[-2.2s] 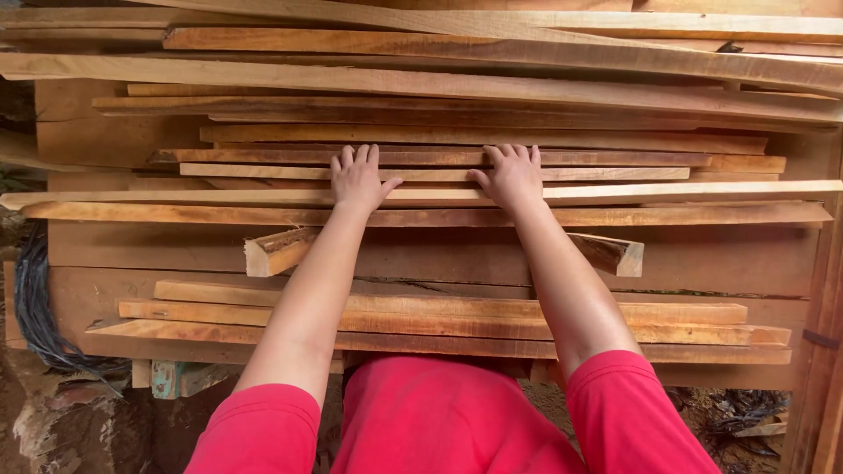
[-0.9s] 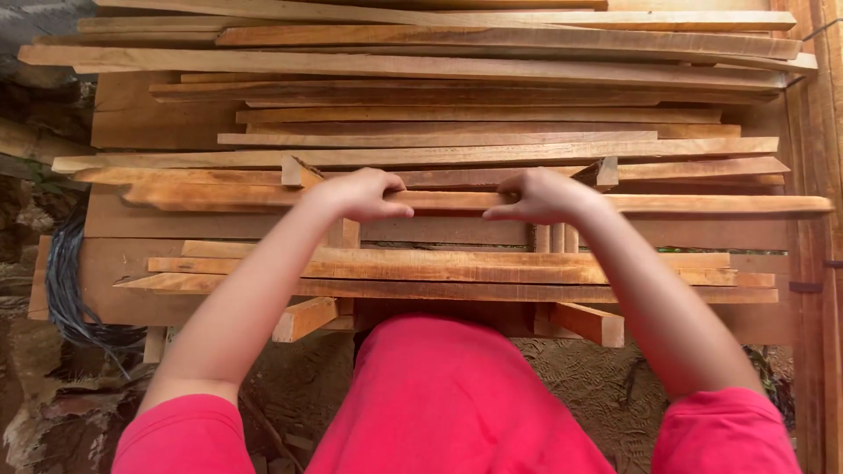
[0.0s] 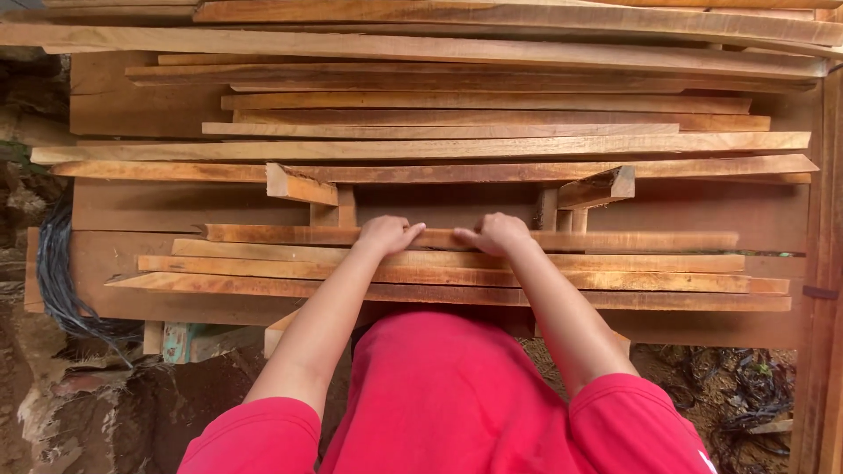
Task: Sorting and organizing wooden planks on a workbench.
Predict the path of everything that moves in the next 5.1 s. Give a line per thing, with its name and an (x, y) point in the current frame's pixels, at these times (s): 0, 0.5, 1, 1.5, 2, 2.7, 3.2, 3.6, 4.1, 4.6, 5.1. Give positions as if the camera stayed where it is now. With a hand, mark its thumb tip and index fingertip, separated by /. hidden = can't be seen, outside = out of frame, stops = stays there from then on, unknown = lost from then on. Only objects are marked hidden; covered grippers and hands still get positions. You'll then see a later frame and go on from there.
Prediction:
orange-brown plank with dark knotted end: (468, 238) (464, 244) (457, 255) (454, 259) stops
left hand: (420, 226)/(407, 234) (417, 240)/(405, 232) (418, 268)/(403, 241) (425, 273)/(408, 250) (430, 283)/(406, 258) (428, 290)/(407, 256) (436, 302)/(418, 251) (431, 281)/(418, 249) stops
right hand: (456, 232)/(477, 237) (457, 244)/(480, 241) (459, 268)/(474, 247) (458, 266)/(467, 250) (451, 269)/(468, 255) (452, 269)/(460, 253) (451, 273)/(463, 254) (454, 267)/(465, 252) (453, 250)/(472, 257) (458, 245)/(471, 251) (458, 243)/(470, 250)

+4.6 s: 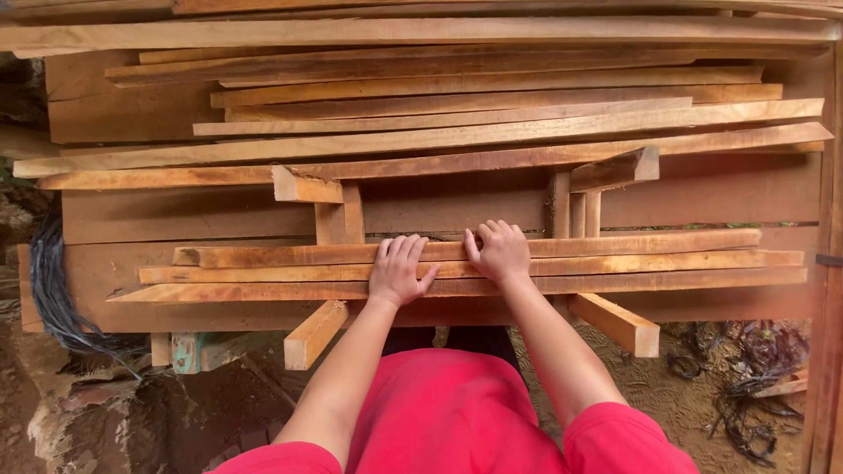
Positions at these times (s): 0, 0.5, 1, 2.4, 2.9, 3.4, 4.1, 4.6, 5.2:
left hand: (436, 269)/(426, 238) (438, 268)/(426, 237) (437, 257)/(420, 242) (442, 272)/(422, 238) (443, 276)/(423, 253) (442, 276)/(423, 249) (442, 273)/(422, 246) (439, 277)/(424, 252) (439, 279)/(427, 257)
right hand: (468, 234)/(482, 240) (468, 232)/(481, 239) (466, 258)/(473, 241) (463, 254)/(475, 241) (460, 263)/(475, 248) (451, 263)/(479, 250) (453, 263)/(467, 247) (458, 270)/(472, 252) (456, 272)/(465, 257)

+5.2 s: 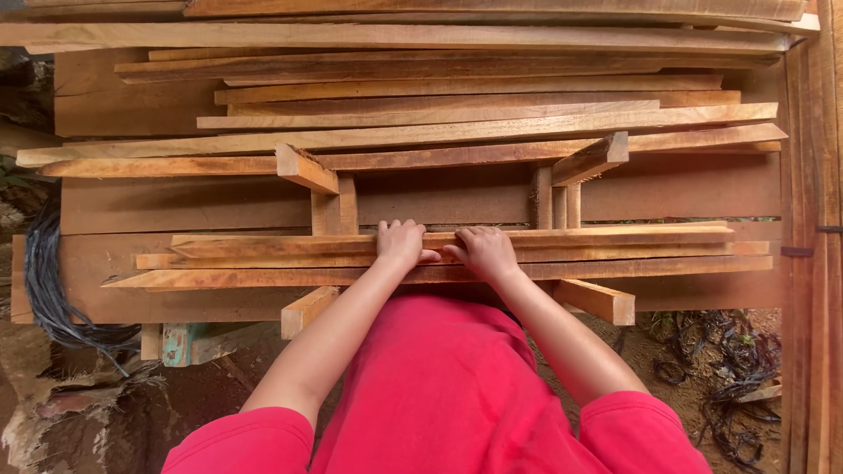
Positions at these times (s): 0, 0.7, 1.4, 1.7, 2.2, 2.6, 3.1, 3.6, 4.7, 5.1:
long pale wooden plank: (404, 136) (404, 136) (404, 136) (404, 136) (404, 136) (404, 136) (404, 136) (404, 136) (439, 92) (439, 73)
left hand: (433, 258)/(421, 237) (436, 258)/(422, 227) (437, 257)/(420, 232) (438, 259)/(421, 233) (434, 254)/(422, 234) (439, 278)/(425, 227) (425, 288)/(422, 224) (445, 268)/(418, 234) (390, 133)/(383, 116) (421, 102)/(410, 68)
right hand: (450, 249)/(459, 235) (449, 237)/(454, 224) (450, 243)/(460, 226) (443, 248)/(450, 224) (448, 237)/(456, 227) (441, 259)/(461, 230) (453, 286)/(445, 224) (444, 271)/(445, 230) (488, 127)/(496, 103) (483, 103)/(519, 77)

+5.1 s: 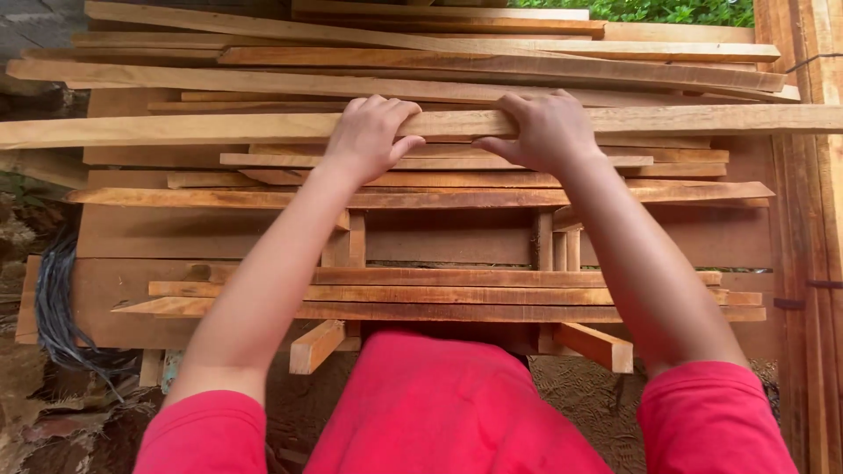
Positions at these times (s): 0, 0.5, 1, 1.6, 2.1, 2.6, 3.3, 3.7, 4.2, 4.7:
long pale wooden plank: (441, 124) (451, 279) (471, 236) (462, 231) (432, 239) (428, 256) (431, 258) (429, 273) (429, 287) (424, 290)
left hand: (422, 137)/(413, 108) (424, 288)/(414, 265) (417, 246)/(417, 226) (408, 244)/(405, 233) (410, 244)/(410, 237) (419, 251)/(410, 253) (422, 260)/(403, 248) (411, 279)/(403, 259) (407, 294)/(406, 276) (404, 298)/(403, 277)
right hand: (478, 140)/(510, 119) (502, 283)/(518, 258) (478, 246)/(480, 223) (467, 245)/(469, 224) (460, 252)/(463, 234) (455, 253)/(467, 252) (457, 267)/(475, 249) (458, 282)/(466, 261) (458, 299)/(464, 276) (460, 296)/(462, 277)

